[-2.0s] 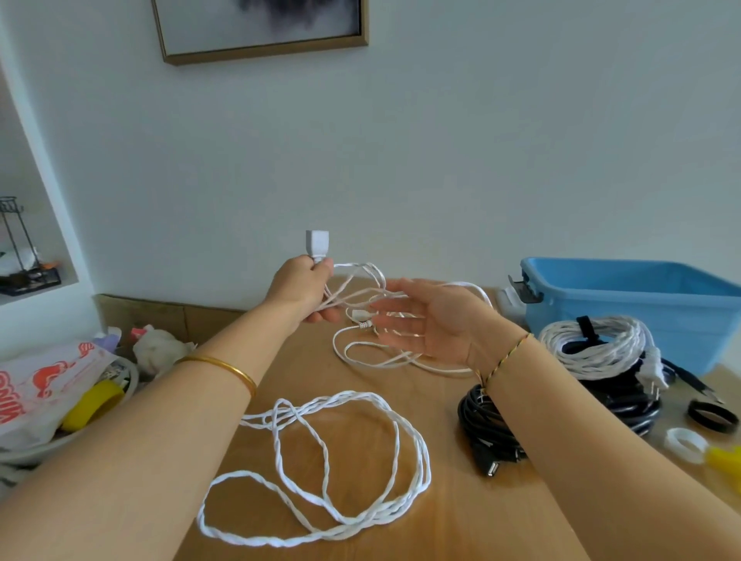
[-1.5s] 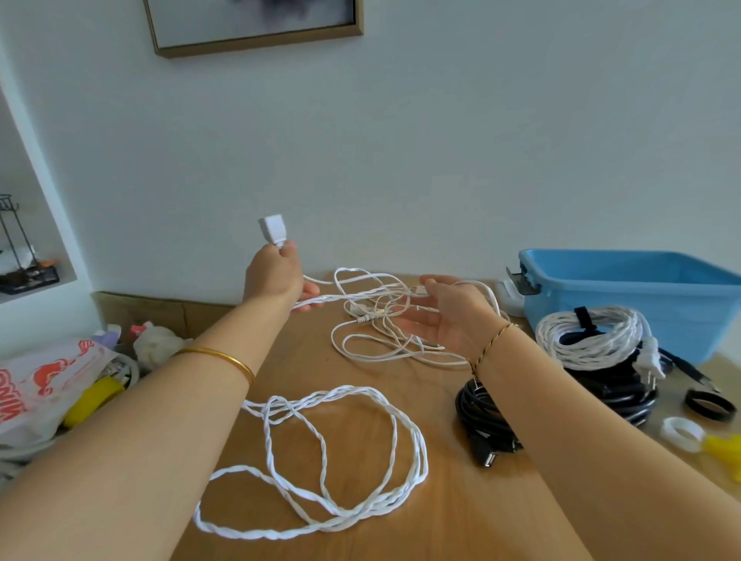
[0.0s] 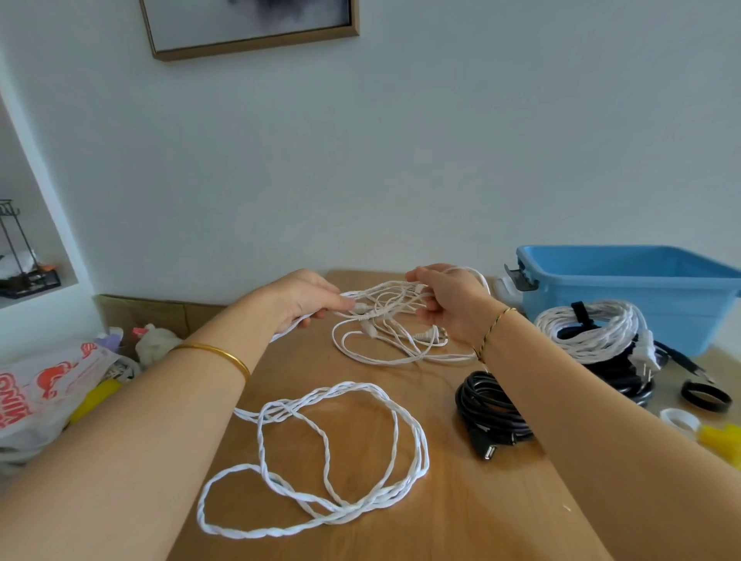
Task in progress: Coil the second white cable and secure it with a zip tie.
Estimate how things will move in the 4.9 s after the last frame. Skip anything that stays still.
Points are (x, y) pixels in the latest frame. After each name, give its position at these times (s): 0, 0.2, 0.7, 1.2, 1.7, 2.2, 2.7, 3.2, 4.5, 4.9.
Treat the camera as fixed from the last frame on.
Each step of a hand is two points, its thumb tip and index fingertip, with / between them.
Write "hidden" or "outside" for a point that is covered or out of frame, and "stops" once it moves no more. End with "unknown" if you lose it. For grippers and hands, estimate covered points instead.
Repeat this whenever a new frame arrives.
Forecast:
white twisted extension cable: (347, 386) (348, 386) (351, 387) (350, 389) (358, 389) (362, 389) (373, 387) (366, 385) stops
left hand: (358, 306)/(347, 307) (336, 284)/(336, 285) (334, 301)/(335, 292) (376, 245)/(394, 253) (321, 247)/(319, 231) (309, 254)/(312, 234) (407, 242)/(442, 270) (391, 230)/(418, 221) (361, 219)/(394, 209) (359, 223)/(391, 213)
right hand: (415, 274)/(405, 281) (400, 291)/(411, 297) (391, 243)/(381, 218) (404, 229)/(408, 224) (371, 327)/(364, 338) (361, 333)/(367, 341) (432, 228)/(431, 237) (404, 283)/(396, 299) (419, 295)/(394, 284) (398, 302)/(388, 309)

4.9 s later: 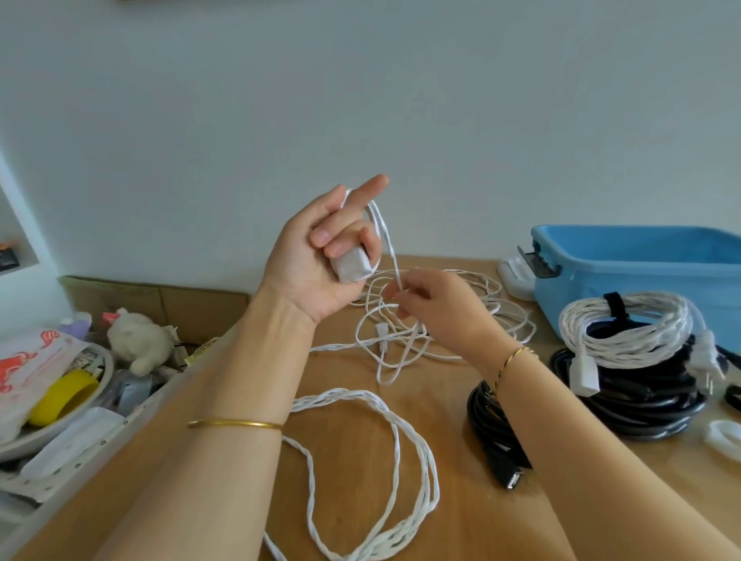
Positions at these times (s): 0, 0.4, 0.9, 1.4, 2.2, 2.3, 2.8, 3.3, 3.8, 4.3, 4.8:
white twisted extension cable: (361, 394) (362, 394) (365, 395) (359, 395) (360, 395) (364, 395) (366, 390) (363, 385) (360, 384) (363, 384) (368, 361)
left hand: (353, 192)/(393, 180) (315, 202)/(308, 171) (420, 284)/(401, 278) (324, 191)/(346, 216) (335, 169)/(375, 161) (319, 170)/(339, 162) (418, 250)/(382, 273) (355, 199)/(394, 225) (332, 187)/(371, 216) (373, 202)/(397, 224) (280, 162)/(304, 165)
right hand: (399, 291)/(386, 299) (370, 310)/(358, 317) (419, 263)/(413, 263) (467, 293)/(443, 290) (381, 281)/(363, 290) (364, 300)/(348, 303) (419, 256)/(407, 253) (423, 255)/(407, 246) (470, 269)/(453, 264) (396, 247)/(398, 276) (364, 321)/(349, 328)

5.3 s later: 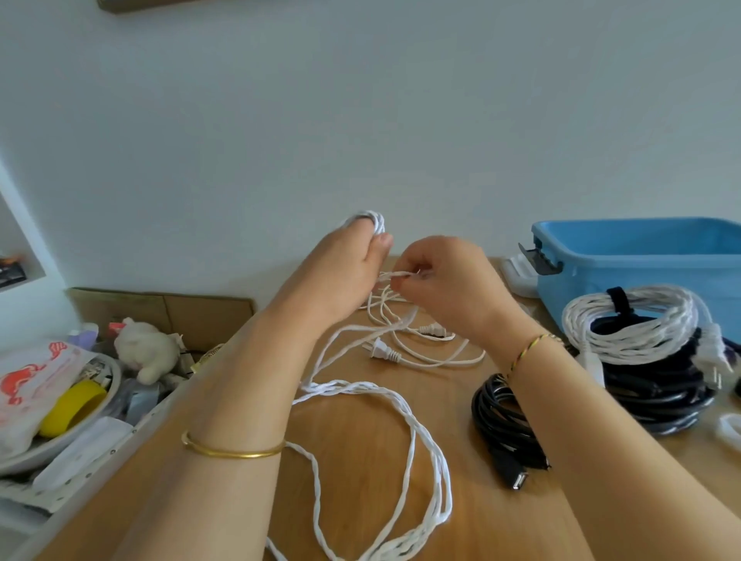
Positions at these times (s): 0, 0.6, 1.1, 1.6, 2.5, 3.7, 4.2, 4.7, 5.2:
white twisted extension cable: (365, 386) (361, 379) (354, 368) (363, 357) (389, 355) (433, 339) (394, 304) (420, 318) (401, 313)
left hand: (385, 231)/(370, 254) (348, 228)/(330, 251) (307, 206)/(296, 223) (333, 217)/(328, 249) (332, 188)/(358, 182) (368, 276)/(348, 260) (279, 186)/(254, 181) (316, 196)/(313, 203) (279, 199)/(284, 205)
right hand: (398, 278)/(396, 284) (400, 259)/(412, 267) (467, 272)/(457, 282) (444, 246)/(440, 219) (388, 290)/(394, 305) (408, 250)/(421, 273) (435, 259)/(437, 273) (398, 231)/(398, 248) (420, 252)/(395, 236)

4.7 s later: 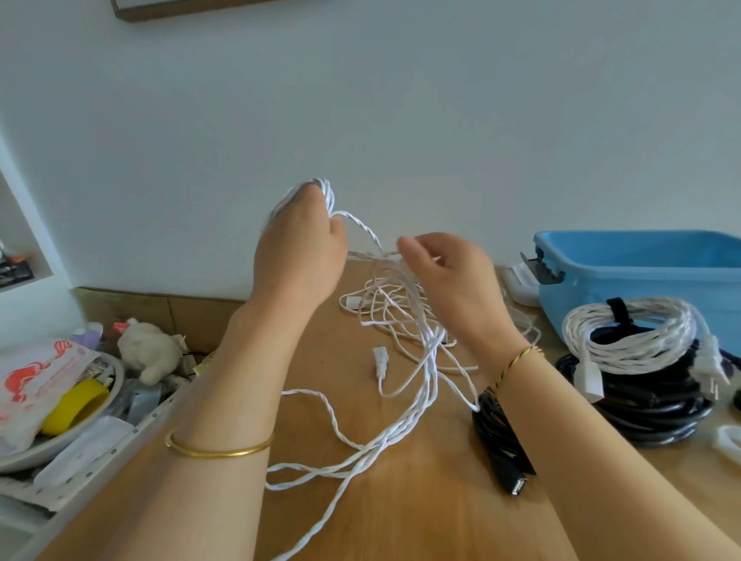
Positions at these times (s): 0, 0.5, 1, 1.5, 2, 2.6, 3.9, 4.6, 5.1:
white twisted extension cable: (423, 324) (405, 318) (415, 324) (432, 329) (403, 313) (402, 364) (387, 346) (412, 317) (401, 291)
left hand: (323, 203)/(320, 209) (288, 205)/(293, 211) (323, 212)/(328, 224) (362, 233)/(351, 243) (265, 181)/(270, 183) (382, 238)/(380, 260) (323, 188)/(329, 179) (381, 255)/(358, 262) (260, 176)/(256, 193)
right hand: (403, 239)/(402, 255) (424, 259)/(400, 243) (429, 255)/(414, 221) (443, 251)/(423, 235) (487, 302)/(454, 289) (427, 221)/(418, 219) (379, 305)/(366, 311) (459, 269)/(426, 266) (458, 304)/(433, 302)

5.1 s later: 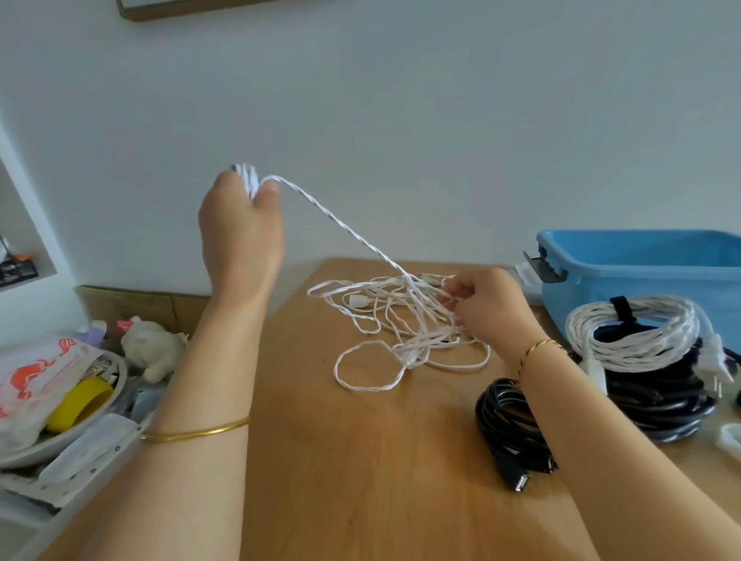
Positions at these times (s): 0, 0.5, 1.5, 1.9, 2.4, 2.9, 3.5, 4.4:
white twisted extension cable: (405, 289) (405, 326) (381, 290) (384, 340) (386, 291) (383, 260) (390, 300) (411, 310)
left hand: (266, 175)/(262, 191) (350, 189)/(340, 211) (328, 161)/(347, 163) (367, 206)/(361, 210) (373, 255)/(353, 243) (324, 191)/(301, 175) (330, 191)/(319, 183) (340, 197)/(335, 212)
right hand: (462, 303)/(437, 300) (410, 234)/(399, 231) (388, 309)/(367, 307) (391, 289)/(391, 283) (392, 265)/(406, 261) (411, 282)/(416, 283) (398, 277)/(418, 244) (421, 265)/(395, 244)

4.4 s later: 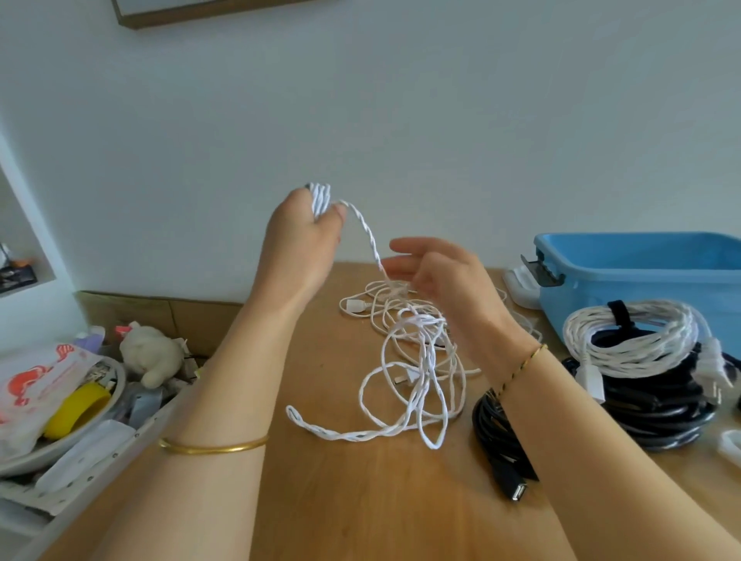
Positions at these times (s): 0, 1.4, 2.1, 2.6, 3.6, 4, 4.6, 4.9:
white twisted extension cable: (405, 315) (355, 322) (377, 239) (296, 230) (381, 285) (376, 302) (342, 254) (355, 254)
left hand: (333, 202)/(329, 217) (331, 180)/(330, 196) (367, 205)/(356, 241) (281, 179)/(290, 191) (228, 160)/(245, 165) (331, 193)/(345, 211) (320, 168)/(362, 176) (332, 160)/(339, 165)
right hand: (416, 269)/(389, 248) (349, 302)/(338, 294) (408, 225)/(379, 221) (432, 240)/(407, 235) (448, 313)/(422, 313) (378, 223)/(364, 233) (374, 244)/(359, 265) (363, 302)/(344, 298)

